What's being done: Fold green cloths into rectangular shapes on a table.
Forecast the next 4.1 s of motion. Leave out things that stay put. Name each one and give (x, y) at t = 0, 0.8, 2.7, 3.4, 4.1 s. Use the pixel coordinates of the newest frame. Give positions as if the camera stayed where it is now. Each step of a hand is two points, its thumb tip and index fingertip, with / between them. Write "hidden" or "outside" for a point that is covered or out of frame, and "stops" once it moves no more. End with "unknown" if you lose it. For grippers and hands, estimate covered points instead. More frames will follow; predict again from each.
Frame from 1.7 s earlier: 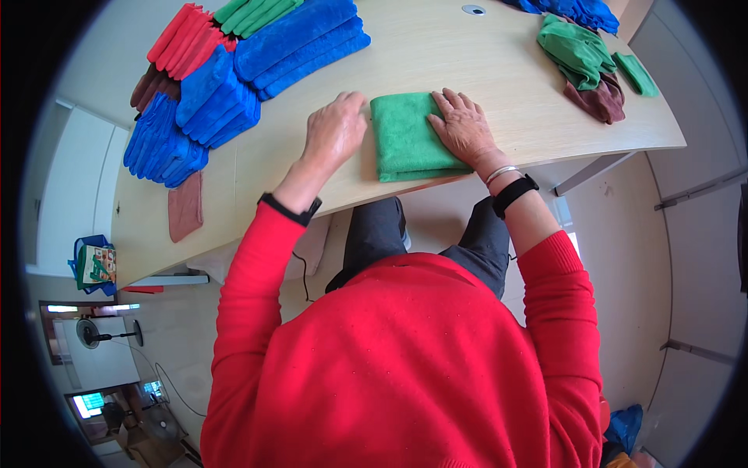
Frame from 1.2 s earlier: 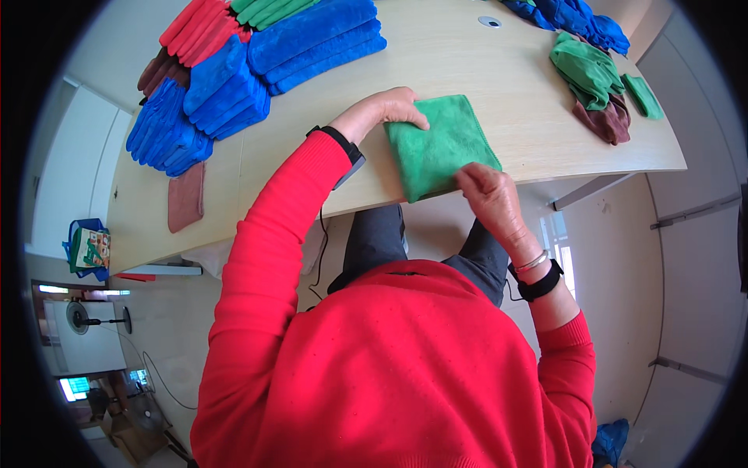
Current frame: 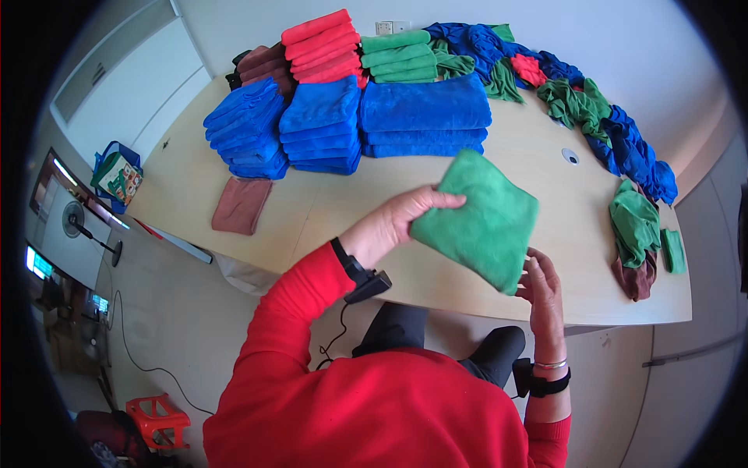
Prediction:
folded green cloth: (479, 220) (395, 24) (402, 23) (372, 41) (386, 37)
left hand: (464, 195)/(478, 196) (379, 13)/(376, 15) (387, 37)/(392, 19) (381, 38)/(375, 33) (454, 141)/(458, 133)
right hand: (527, 267)/(523, 256) (505, 299)/(514, 285) (505, 299)/(512, 287) (501, 298)/(509, 283) (634, 249)/(643, 246)

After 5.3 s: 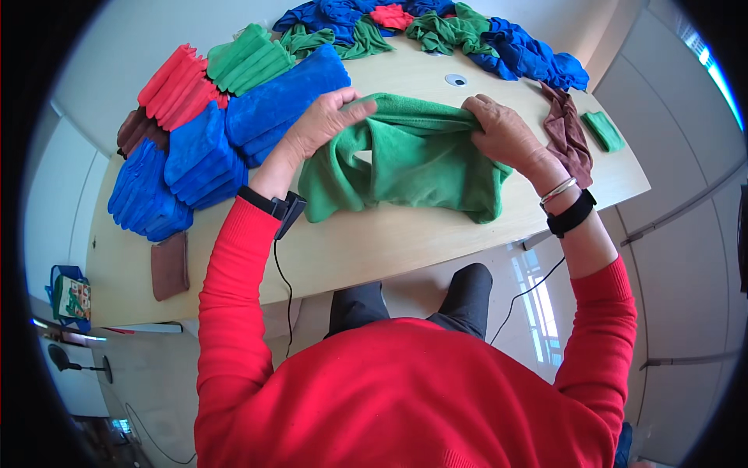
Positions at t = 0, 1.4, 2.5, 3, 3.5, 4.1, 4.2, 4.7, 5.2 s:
green cloth: (409, 158) (429, 185) (396, 118) (396, 205) (402, 192) (401, 218) (402, 218) (401, 227) (401, 201)
left hand: (370, 108)/(369, 110) (255, 142)/(253, 147) (181, 179)/(184, 174) (239, 263)/(239, 255) (402, 218)/(401, 214) (403, 229)/(403, 220) (403, 229)/(405, 219) (395, 213)/(393, 206) (397, 296)/(387, 290)
right hand: (477, 126)/(467, 112) (538, 176)/(543, 175) (612, 127)/(604, 115) (563, 223)/(557, 213) (406, 219)/(394, 192) (417, 223)/(402, 195) (417, 222)/(403, 195) (411, 205)/(396, 179) (444, 105)/(425, 103)

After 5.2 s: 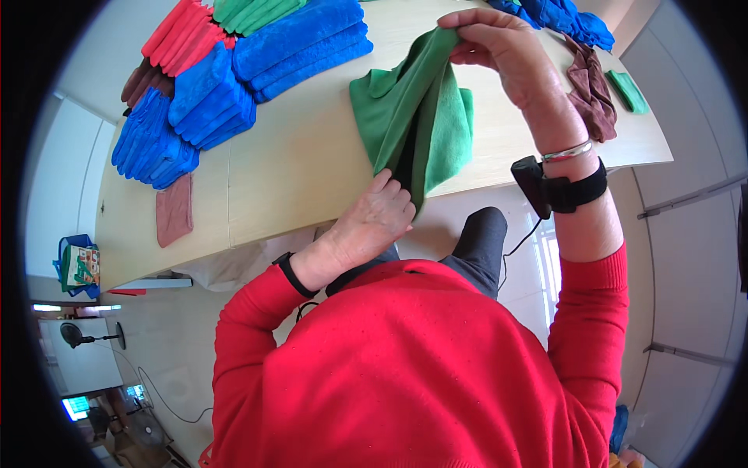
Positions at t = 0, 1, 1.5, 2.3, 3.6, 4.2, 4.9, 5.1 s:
green cloth: (415, 119) (427, 80) (476, 41) (416, 128) (380, 140) (382, 148) (375, 139) (377, 139)
left hand: (408, 224)/(397, 217) (263, 30)/(257, 12) outside (298, 141)/(303, 133) (292, 130)/(287, 130) (295, 103)/(289, 113) (299, 175)/(288, 180) (311, 194)/(298, 200)
right hand: (461, 25)/(441, 23) outside outside (445, 208)/(444, 202) (460, 101)/(457, 99) (428, 65)/(428, 67) (448, 79)/(449, 75) (464, 110)/(464, 100)

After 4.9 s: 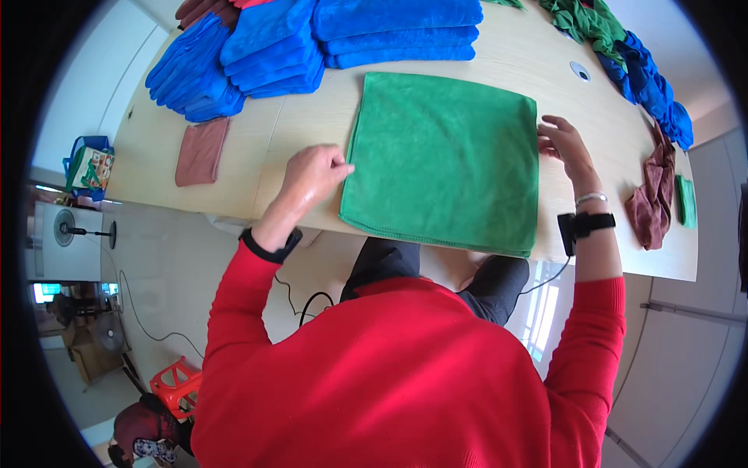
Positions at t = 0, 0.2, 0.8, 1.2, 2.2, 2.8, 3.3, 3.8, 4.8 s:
green cloth: (444, 161) (447, 162) (442, 159) (438, 160) (437, 167) (437, 169) (426, 169) stops
left hand: (349, 169)/(335, 169) (355, 194)/(339, 195) (341, 185)/(336, 185) (335, 186)/(331, 170) (323, 188)/(320, 174) (389, 230)/(395, 217) (485, 129)/(499, 122) (498, 133)/(514, 116) (384, 130)/(391, 100)
right hand: (539, 126)/(540, 119) (543, 167)/(545, 154) (533, 219)/(539, 193) (525, 230)/(533, 200) (516, 247)/(516, 230) (470, 244)/(471, 217) (450, 167)/(470, 137) (470, 198)/(477, 169) (474, 202)/(481, 158)

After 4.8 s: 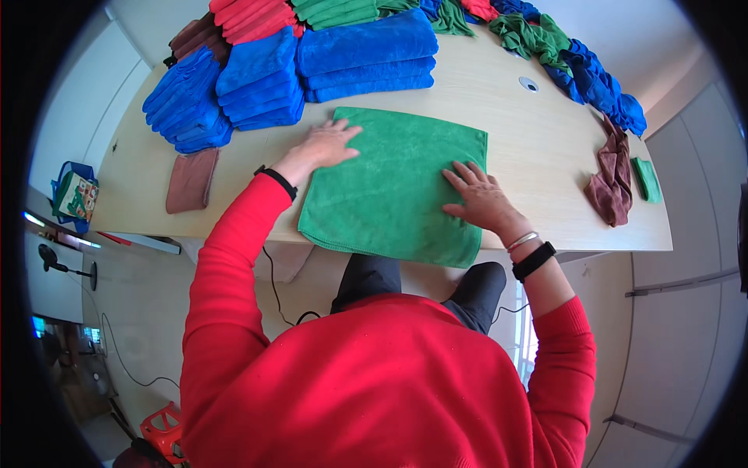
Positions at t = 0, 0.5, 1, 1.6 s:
left hand: (360, 153)/(365, 128) (346, 168)/(351, 142) (327, 248)/(341, 225) (302, 226)/(307, 217)
right hand: (446, 208)/(447, 169) (459, 207)/(461, 171) (465, 258)/(452, 232) (480, 253)/(466, 233)

